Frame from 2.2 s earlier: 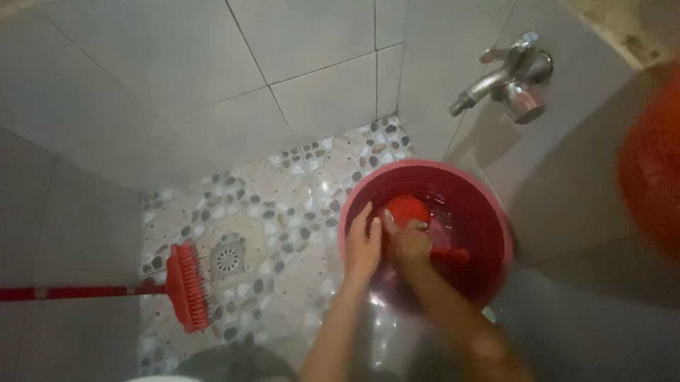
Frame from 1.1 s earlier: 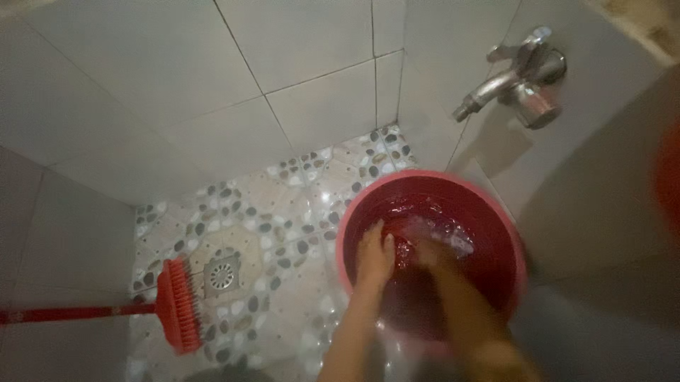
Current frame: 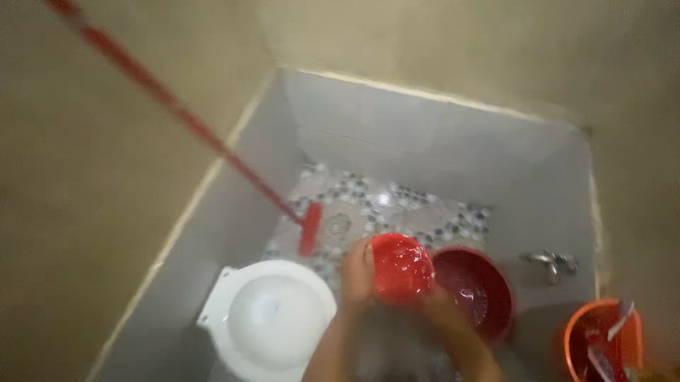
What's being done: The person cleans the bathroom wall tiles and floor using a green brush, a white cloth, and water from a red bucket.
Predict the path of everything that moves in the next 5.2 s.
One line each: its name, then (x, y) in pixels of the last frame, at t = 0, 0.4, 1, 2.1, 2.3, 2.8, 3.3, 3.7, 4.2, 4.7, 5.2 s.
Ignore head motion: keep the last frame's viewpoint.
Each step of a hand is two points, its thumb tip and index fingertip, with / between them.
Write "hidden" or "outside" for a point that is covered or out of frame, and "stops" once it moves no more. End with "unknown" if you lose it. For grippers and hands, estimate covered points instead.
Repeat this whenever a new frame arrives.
red plastic water dipper: (399, 268) (303, 272) outside outside outside outside outside outside outside outside (109, 375)
left hand: (368, 247)/(369, 238) (258, 269)/(257, 258) outside outside outside outside outside outside outside outside outside/(133, 367)
right hand: (410, 296)/(405, 288) (334, 292)/(332, 288) outside outside outside outside outside outside outside outside outside/(117, 376)

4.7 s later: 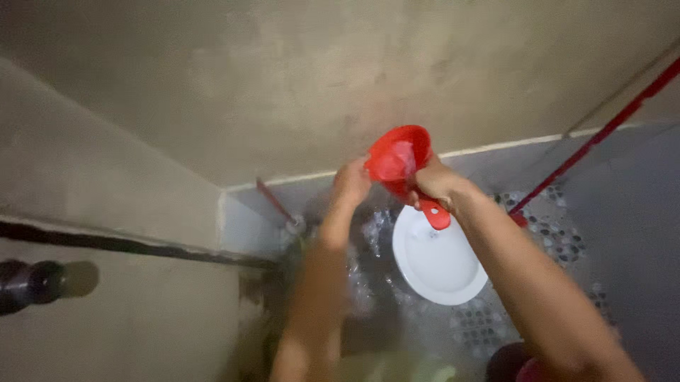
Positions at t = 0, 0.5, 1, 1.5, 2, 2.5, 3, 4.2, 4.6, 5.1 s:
red plastic water dipper: (399, 160) (467, 165) (454, 158) (356, 156) (265, 186) (249, 212) (268, 197) (382, 128) (396, 131) (452, 119)
left hand: (363, 168)/(366, 153) (416, 178)/(425, 163) (401, 182)/(406, 168) (324, 180)/(325, 166) (251, 224)/(244, 196) (233, 232)/(220, 217) (257, 210)/(244, 197) (366, 188)/(368, 187) (417, 185)/(425, 183) (427, 187)/(428, 174)
right hand: (403, 176)/(396, 163) (472, 191)/(462, 169) (454, 178)/(491, 157) (360, 176)/(393, 145) (282, 211)/(297, 170) (253, 239)/(256, 190) (283, 226)/(287, 179) (411, 148)/(404, 168) (429, 145)/(423, 176) (482, 143)/(460, 163)

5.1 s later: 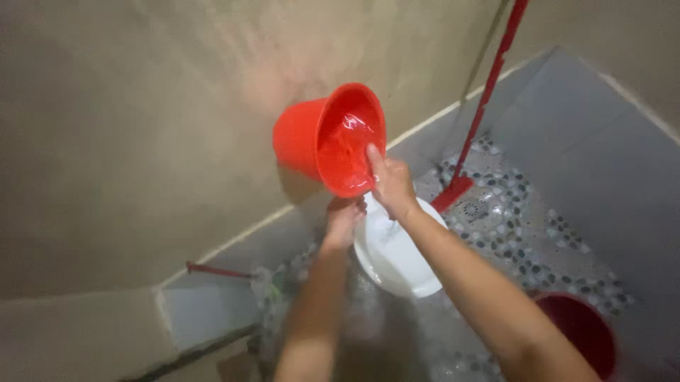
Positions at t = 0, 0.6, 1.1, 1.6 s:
red plastic water dipper: (336, 139) (467, 118) (487, 111) (462, 112)
left hand: (359, 203)/(356, 190) (414, 195)/(417, 193) (411, 188)/(415, 185) (414, 186)/(421, 183)
right hand: (372, 150)/(365, 175) (457, 154)/(449, 169) (454, 144)/(447, 142) (440, 143)/(438, 136)

